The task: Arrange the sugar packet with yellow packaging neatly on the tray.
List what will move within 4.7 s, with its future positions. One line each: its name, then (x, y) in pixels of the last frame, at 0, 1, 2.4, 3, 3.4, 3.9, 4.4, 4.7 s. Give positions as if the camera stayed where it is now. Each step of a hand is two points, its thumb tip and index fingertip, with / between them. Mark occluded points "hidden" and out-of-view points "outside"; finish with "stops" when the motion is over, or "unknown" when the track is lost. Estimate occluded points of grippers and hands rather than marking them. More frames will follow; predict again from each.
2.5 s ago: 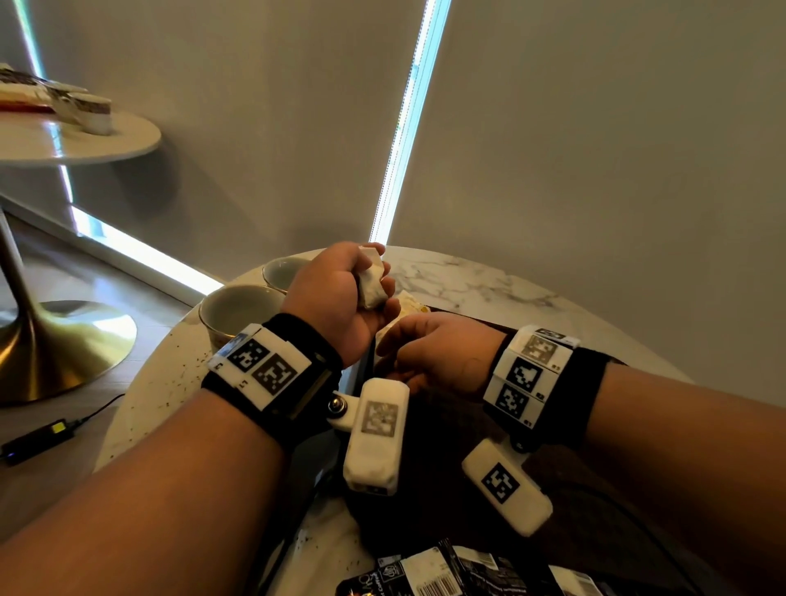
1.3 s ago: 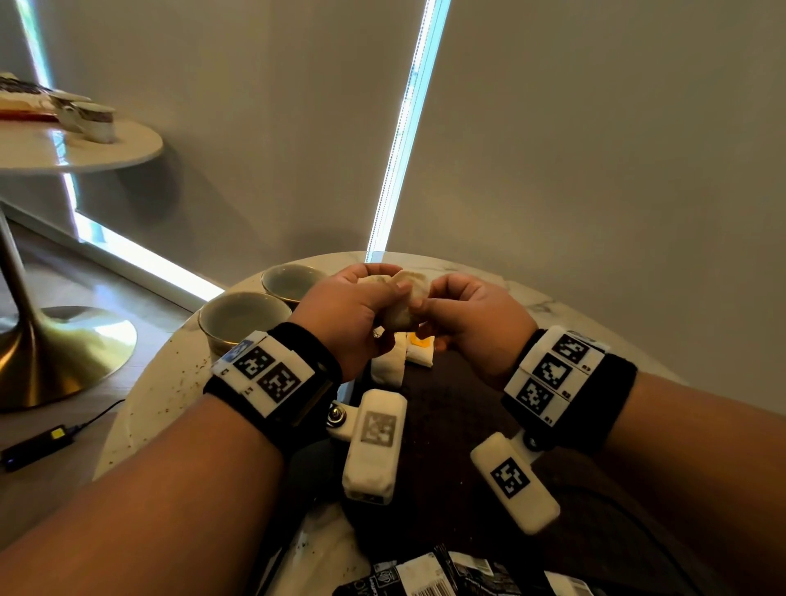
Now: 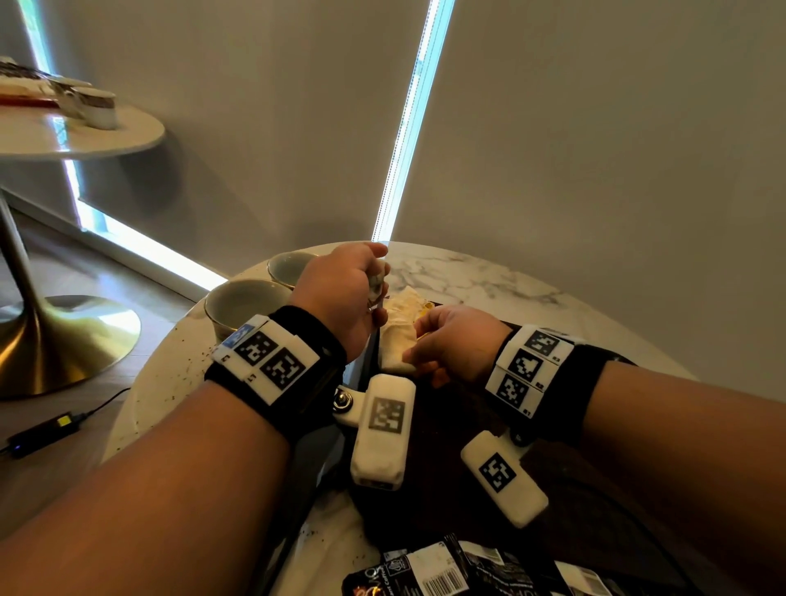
white tea bag: hidden hidden hidden (409, 285) (432, 291) (433, 306) (406, 328) (396, 345)
left hand: (373, 277)/(391, 252) (372, 277)/(391, 252) (383, 296)/(405, 281) (397, 274)/(417, 268) (395, 266)/(409, 271) (426, 291)/(429, 294) (381, 266)/(394, 253) (391, 283)/(405, 282)
right hand: (403, 360)/(405, 344) (401, 366)/(386, 360) (429, 317)/(418, 321) (415, 301)/(423, 276) (437, 282)/(433, 274) (433, 298)/(435, 280) (421, 334)/(414, 316) (398, 343)/(393, 335)

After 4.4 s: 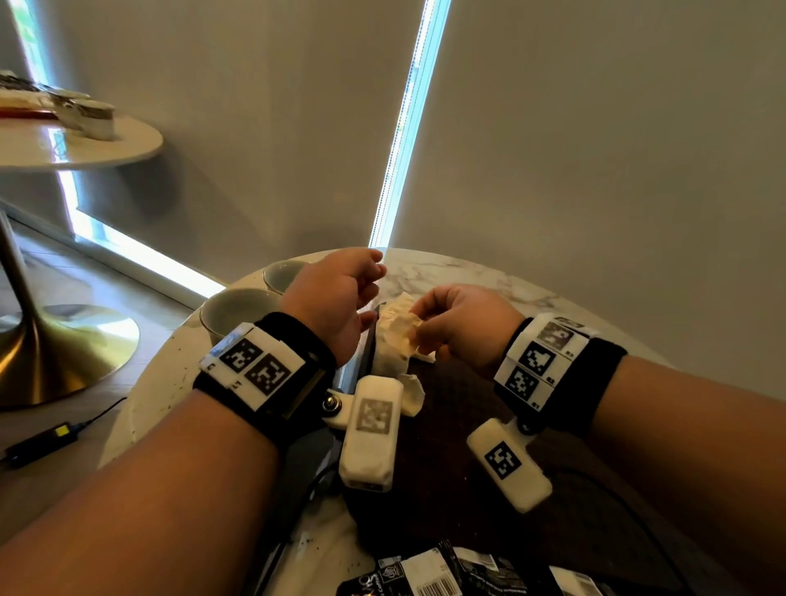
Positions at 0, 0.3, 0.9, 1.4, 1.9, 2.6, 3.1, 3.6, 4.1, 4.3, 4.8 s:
white tea bag: (400, 334) (391, 351) (396, 360) (395, 365) (392, 361) (392, 361) (392, 361) (392, 361) (392, 361) hidden hidden
white tea bag: (411, 393) (411, 393) (411, 393) (411, 393) (407, 390) (418, 345) (413, 330) (412, 330) (420, 328) (400, 356) (387, 361)
left hand: (375, 274)/(387, 261) (385, 290)/(399, 289) (392, 301)/(401, 313) (393, 304)/(401, 316) (396, 305)/(404, 322) (410, 312)/(417, 320) (410, 302)/(417, 312) (414, 302)/(416, 311) (385, 260)/(403, 287) (383, 260)/(405, 292) (385, 266)/(399, 294)
right hand: (416, 340)/(409, 322) (393, 349)/(389, 341) (407, 346)/(395, 341) (401, 344)/(389, 341) (406, 394)/(405, 377) (429, 333)/(425, 335) (420, 321)/(422, 312) (418, 315)/(421, 310) (429, 315)/(429, 309) (408, 342)/(406, 337) (397, 359)/(395, 351)

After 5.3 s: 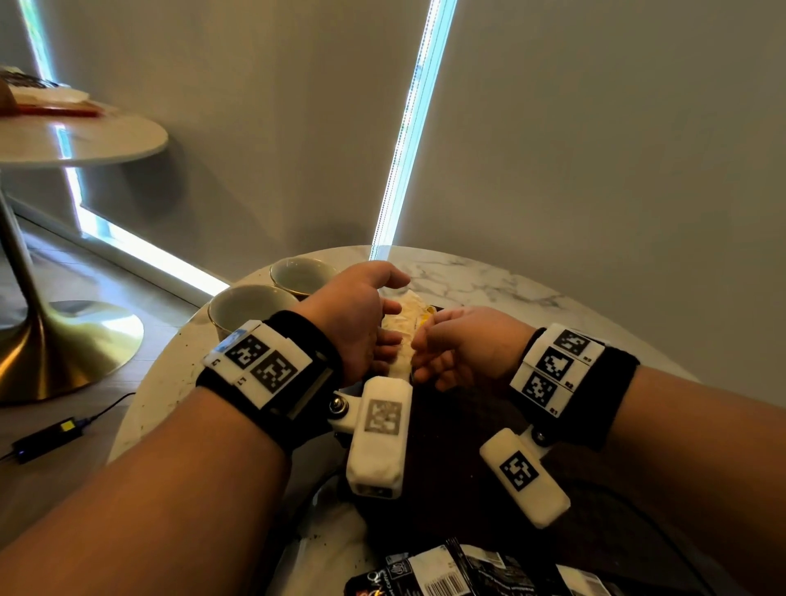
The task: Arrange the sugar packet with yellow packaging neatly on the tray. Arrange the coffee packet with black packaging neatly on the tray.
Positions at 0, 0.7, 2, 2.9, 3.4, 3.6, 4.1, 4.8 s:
bunch of black coffee packets: hidden hidden hidden hidden outside outside outside (629, 437)
left hand: (407, 286)/(410, 320) (403, 287)/(409, 318) (397, 274)/(414, 295) (729, 292)/(752, 355) (665, 364)/(704, 415) (666, 358)/(705, 412) (707, 398)/(699, 439) (653, 386)/(657, 397)
right hand: (421, 347)/(413, 346) (446, 305)/(442, 319) (496, 269)/(480, 302) outside/(730, 590) outside outside outside outside

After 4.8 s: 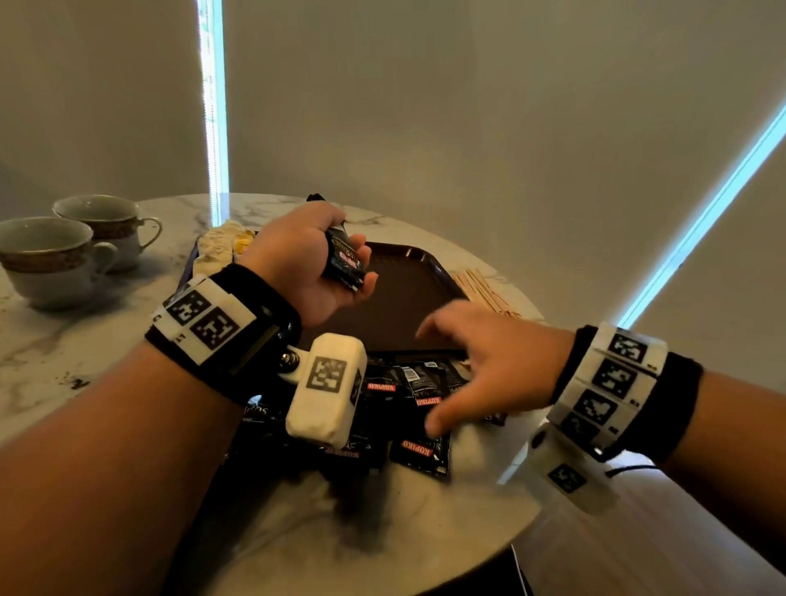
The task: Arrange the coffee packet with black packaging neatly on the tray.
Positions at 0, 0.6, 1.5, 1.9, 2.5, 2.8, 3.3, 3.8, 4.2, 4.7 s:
bunch of black coffee packets: (343, 256) (334, 250) (353, 272) (361, 252) (306, 214) (351, 258) (284, 211) (259, 220) (251, 231) (263, 240)
left hand: (345, 218)/(352, 227) (341, 216)/(350, 218) (363, 202)/(376, 229) (359, 205)/(390, 228) (318, 164)/(316, 187) (372, 199)/(377, 231) (294, 157)/(301, 185) (274, 165)/(287, 198) (260, 181)/(276, 211) (272, 184)/(294, 226)
right hand: (423, 429)/(412, 333) (455, 400)/(415, 351) (458, 237)/(444, 229) (376, 287)/(374, 221) (450, 367)/(446, 362) (427, 214)/(412, 207) (377, 441)/(333, 340) (375, 369)/(339, 348) (384, 338)/(351, 327) (430, 217)/(404, 210)

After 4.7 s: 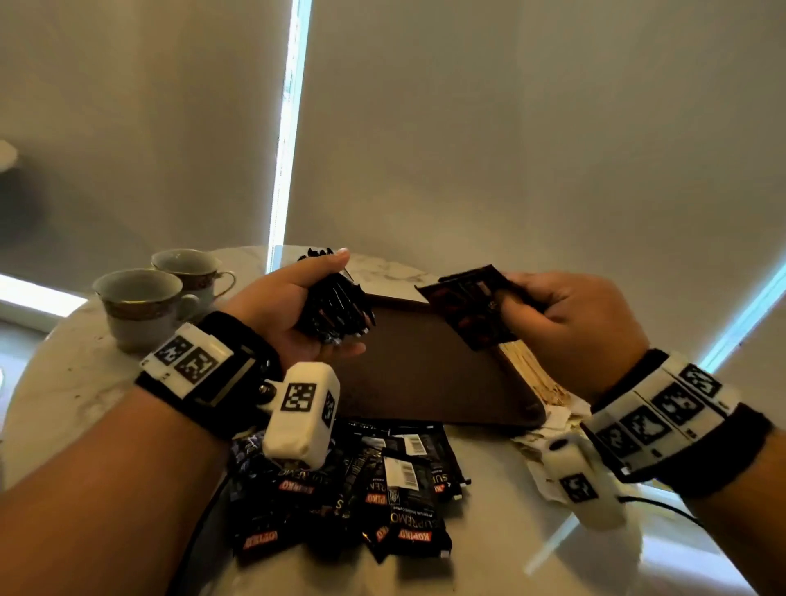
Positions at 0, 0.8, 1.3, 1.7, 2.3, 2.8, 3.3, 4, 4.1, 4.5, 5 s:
bunch of black coffee packets: (334, 305) (301, 210) (327, 202) (342, 253) (331, 273) (321, 284) (316, 282) (289, 257) (291, 258) (294, 265) (295, 266)
black coffee packet: hidden hidden hidden hidden hidden hidden (340, 275) (352, 301) (348, 309) (333, 306) (330, 308)
left hand: (352, 257)/(361, 291) (315, 166)/(332, 198) (354, 188)/(361, 204) (352, 226)/(371, 241) (327, 244)/(361, 263) (318, 258)/(344, 259) (325, 259)/(346, 263) (289, 247)/(299, 248) (293, 246)/(300, 249) (295, 254)/(307, 258) (295, 256)/(307, 260)
right hand: (498, 297)/(475, 290) (324, 237)/(324, 188) (321, 250)/(347, 204) (336, 286)/(359, 245) (326, 302)/(346, 264) (359, 293)/(328, 256) (350, 288)/(332, 252) (359, 301)/(359, 295) (355, 311)/(358, 302) (348, 303)/(348, 302) (345, 300)/(344, 304)

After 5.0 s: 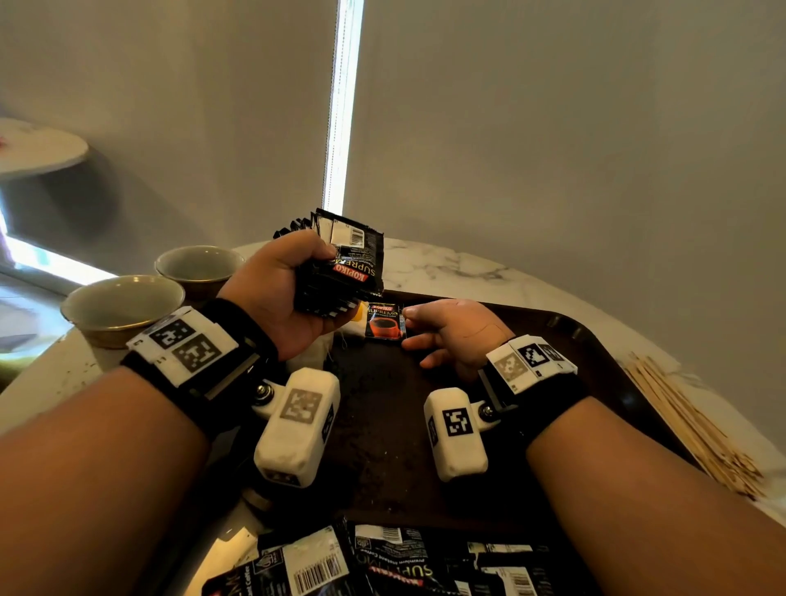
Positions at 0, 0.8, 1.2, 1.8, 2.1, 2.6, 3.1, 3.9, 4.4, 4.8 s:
bunch of black coffee packets: (335, 267) (350, 296) (346, 290) (341, 279) (342, 280) (341, 280) (341, 280) (357, 298) (353, 294) (338, 280)
black coffee packet: (351, 251) (379, 272) (434, 243) (443, 315) (430, 324) (426, 324) (428, 330) stops
black coffee packet: hidden hidden (366, 264) (360, 258) (360, 258) (358, 258) (358, 260) (385, 273) (386, 275) (434, 251)
left hand: (335, 252)/(353, 258) (365, 268)/(380, 278) (359, 266)/(369, 273) (348, 260)/(360, 264) (350, 260)/(359, 263) (348, 260)/(357, 265) (349, 260)/(357, 264) (372, 268)/(395, 275) (367, 261)/(386, 267) (348, 254)/(368, 260)
right hand: (405, 310)/(403, 313) (402, 293)/(393, 262) (426, 269)/(423, 273) (459, 323)/(456, 326) (457, 326)/(449, 330) (450, 324)/(446, 315) (450, 322)/(444, 326) (394, 298)/(389, 259) (408, 292)/(400, 269) (436, 274)/(435, 279)

